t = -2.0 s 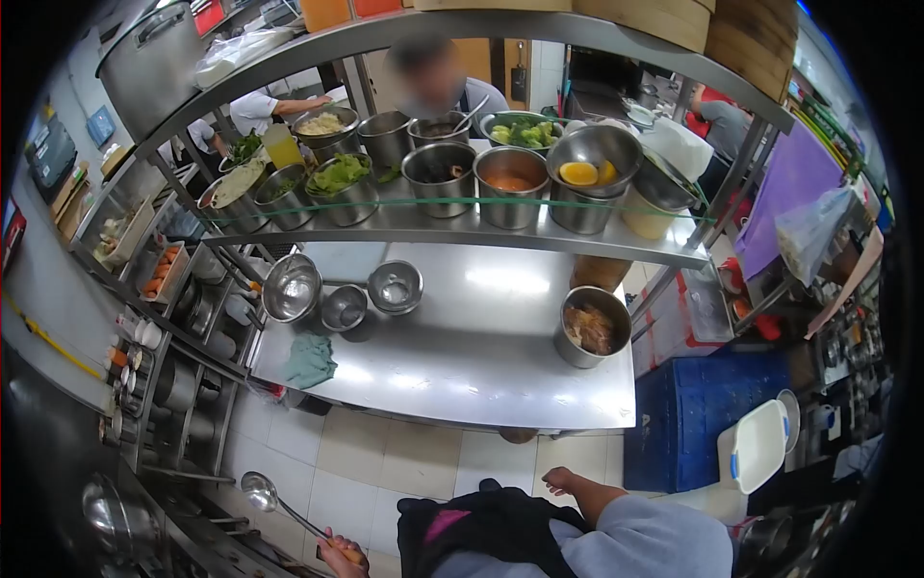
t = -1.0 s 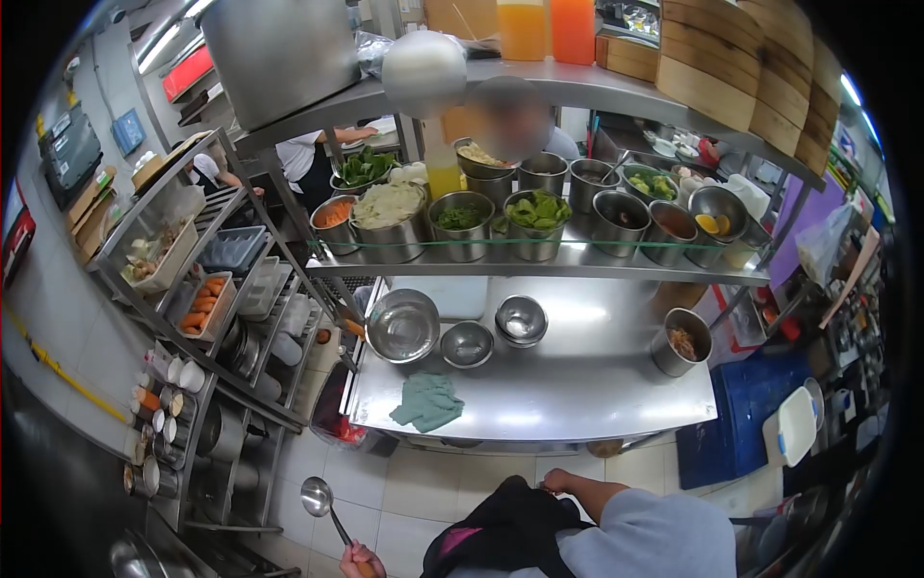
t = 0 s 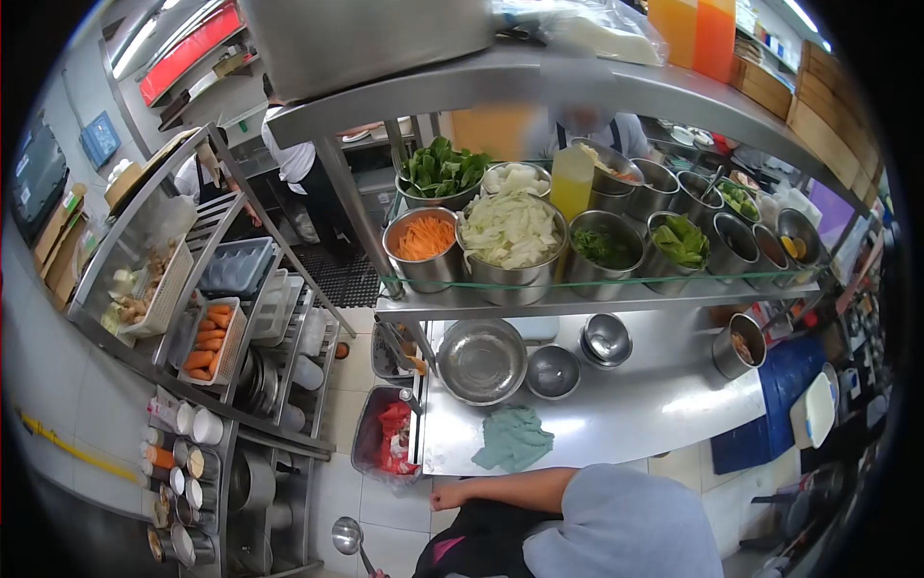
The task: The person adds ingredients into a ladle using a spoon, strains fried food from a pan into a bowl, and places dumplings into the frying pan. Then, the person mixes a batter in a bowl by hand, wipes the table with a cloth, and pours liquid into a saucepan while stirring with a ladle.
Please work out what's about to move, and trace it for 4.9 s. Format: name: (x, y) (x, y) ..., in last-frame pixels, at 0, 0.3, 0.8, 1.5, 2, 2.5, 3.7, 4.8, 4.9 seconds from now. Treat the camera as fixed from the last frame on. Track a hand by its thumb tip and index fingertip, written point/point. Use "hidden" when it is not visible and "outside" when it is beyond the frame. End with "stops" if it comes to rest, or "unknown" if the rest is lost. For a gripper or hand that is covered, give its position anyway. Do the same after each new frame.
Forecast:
long steel ladle with wooden handle: (360, 551) (341, 528) (307, 535) outside (239, 568) (212, 567) (181, 546) (182, 538) (182, 536)
small metal seasoning spoon: hidden hidden hidden (185, 463) (170, 455) (161, 471) (174, 488) (165, 460) (173, 455)
left hand: outside/(376, 575) (342, 558)/(356, 559) (313, 562)/(320, 563) outside outside outside (194, 566)/(201, 563) stops
right hand: (436, 512)/(441, 509) (466, 516)/(473, 513) (439, 524)/(456, 521) (187, 464)/(187, 455) (178, 452)/(177, 454) (159, 460)/(163, 461) (173, 479)/(176, 480) (161, 445)/(166, 448) (170, 442)/(174, 443)

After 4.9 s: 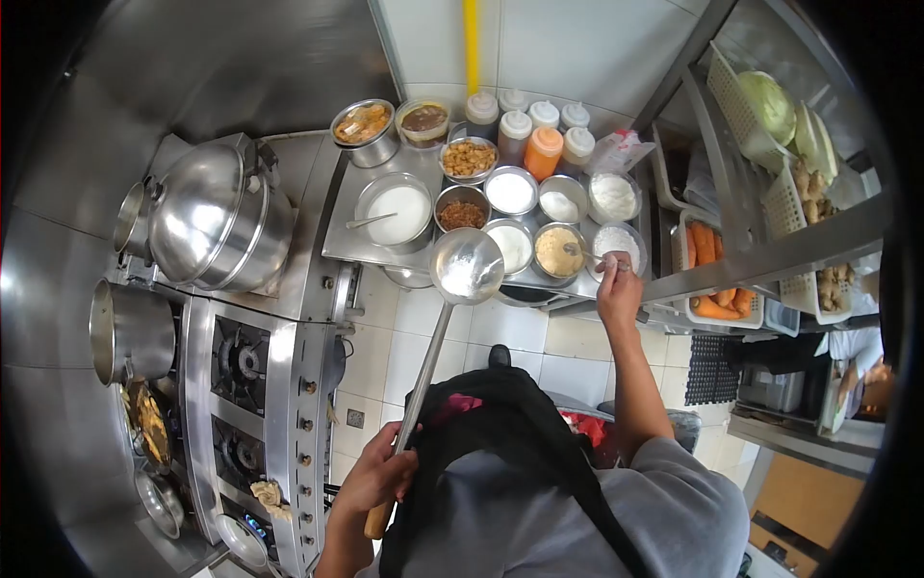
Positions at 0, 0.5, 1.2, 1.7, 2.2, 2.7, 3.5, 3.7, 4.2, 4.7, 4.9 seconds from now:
long steel ladle with wooden handle: (436, 341) (458, 333) (484, 334) (489, 319) (494, 311) (460, 289) (393, 370) (305, 499) outside outside outside
small metal seasoning spoon: (583, 253) (576, 258) (579, 249) (575, 253) (567, 229) (525, 187) hidden hidden hidden hidden hidden
left hand: (416, 457)/(420, 431) (417, 450)/(421, 423) (441, 444)/(446, 418) (443, 441)/(444, 415) (443, 442)/(445, 418) (436, 440)/(433, 417) (422, 457)/(423, 429) (385, 516)/(386, 493) outside (272, 565)/(275, 565) (273, 567)/(275, 567)
right hand: (611, 257)/(606, 259) (614, 259)/(606, 261) (615, 249)/(607, 253) (619, 250)/(610, 253) (596, 231)/(587, 234) (554, 177)/(550, 181) (555, 219)/(554, 220) (530, 232)/(533, 226) (521, 245)/(536, 254) (375, 342)/(378, 330) (303, 386)/(303, 380)

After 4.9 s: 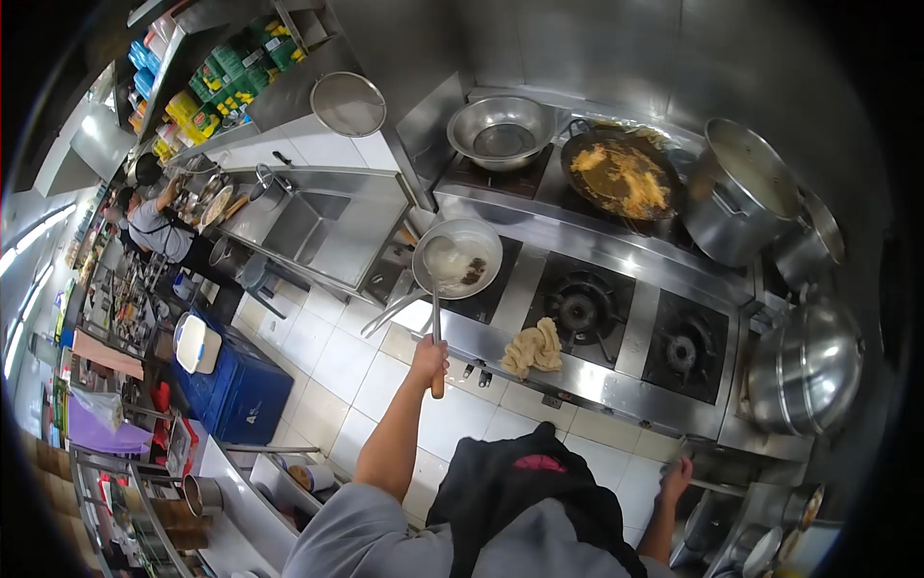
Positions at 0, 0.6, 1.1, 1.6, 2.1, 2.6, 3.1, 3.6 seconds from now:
long steel ladle with wooden handle: (436, 308) (400, 269) (386, 253) (417, 222) (518, 256) (568, 261) stops
wire mesh frying strainer: hidden (606, 185) (606, 185) (606, 185) (606, 185) (606, 185) (595, 160) (599, 140)
left hand: (443, 343)/(441, 343) (425, 341)/(425, 335) (408, 337)/(411, 330) (438, 321)/(443, 316) (502, 333)/(502, 333) (621, 212)/(625, 222) (600, 208)/(602, 207) (565, 174)/(563, 177)
right hand: (678, 462)/(679, 457) (626, 416)/(627, 412) (608, 408)/(607, 407) (596, 436)/(595, 437) (585, 528)/(583, 530) (589, 527)/(586, 525) (598, 511)/(595, 510) (597, 515)/(595, 513)

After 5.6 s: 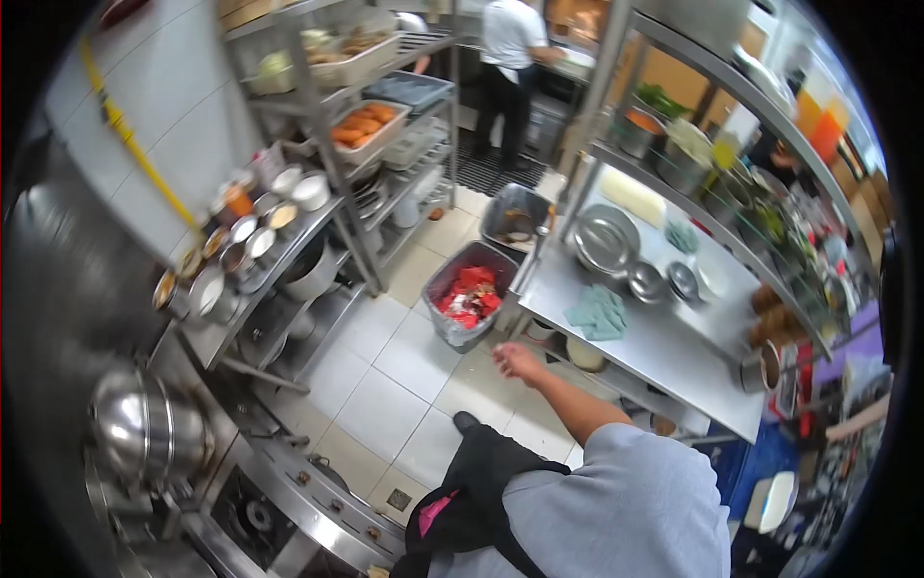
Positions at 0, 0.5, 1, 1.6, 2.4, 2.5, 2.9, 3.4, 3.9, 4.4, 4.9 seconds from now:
wide steel bowl: (605, 240) (605, 240) (577, 257) (277, 507) outside outside outside outside outside outside outside

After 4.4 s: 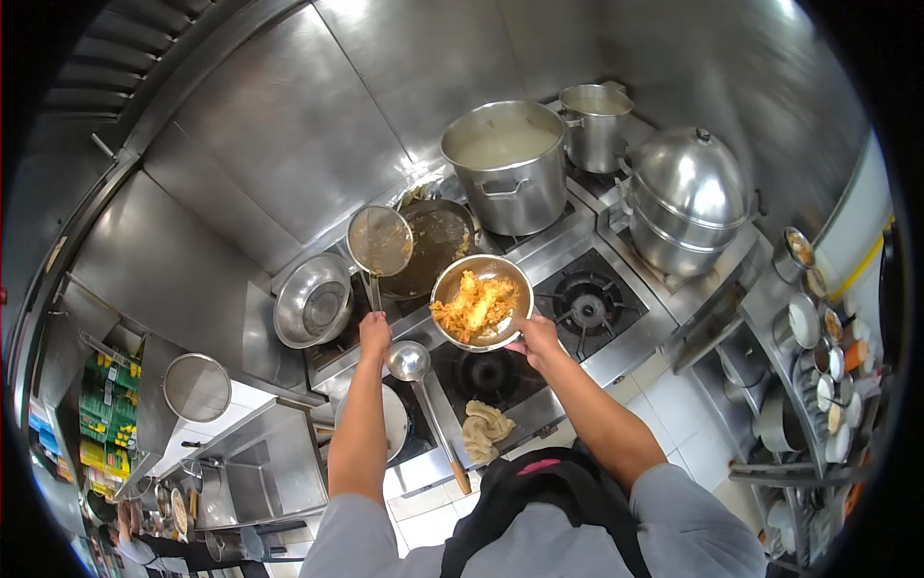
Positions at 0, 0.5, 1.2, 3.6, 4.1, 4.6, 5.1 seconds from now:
wire mesh frying strainer: (380, 243) (425, 254) (425, 254) hidden (428, 259) (426, 246) (457, 237)
wide steel bowl: (481, 302) (510, 311) (514, 318) hidden hidden hidden hidden
left hand: (382, 313)/(387, 312) (477, 313)/(466, 306) (522, 344)/(508, 324) (521, 375)/(522, 372) (394, 300)/(388, 300) (385, 305)/(372, 307) (414, 294)/(408, 294)
right hand: (512, 320)/(511, 317) (533, 335)/(535, 338) (535, 348)/(543, 354) unknown

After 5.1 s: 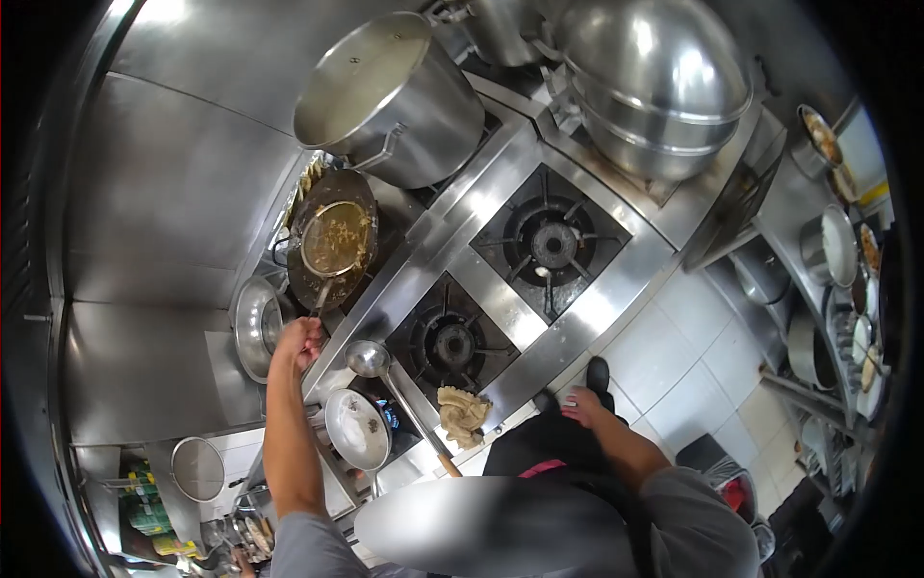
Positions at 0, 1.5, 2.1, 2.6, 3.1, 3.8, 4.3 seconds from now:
wire mesh frying strainer: (333, 241) (316, 239) (262, 234) (282, 260) (310, 261) (237, 280) (297, 283)
left hand: (319, 320)/(312, 325) (282, 313)/(281, 299) (237, 322)/(233, 307) (283, 328)/(287, 332) (312, 335)/(304, 342) (261, 346)/(258, 343) (300, 352)/(300, 365)
right hand: (572, 387)/(569, 389) (531, 384)/(526, 387) (614, 398)/(614, 401) (669, 448)/(665, 449) (704, 378)/(701, 374) (690, 407)/(688, 403) (685, 411)/(683, 407)

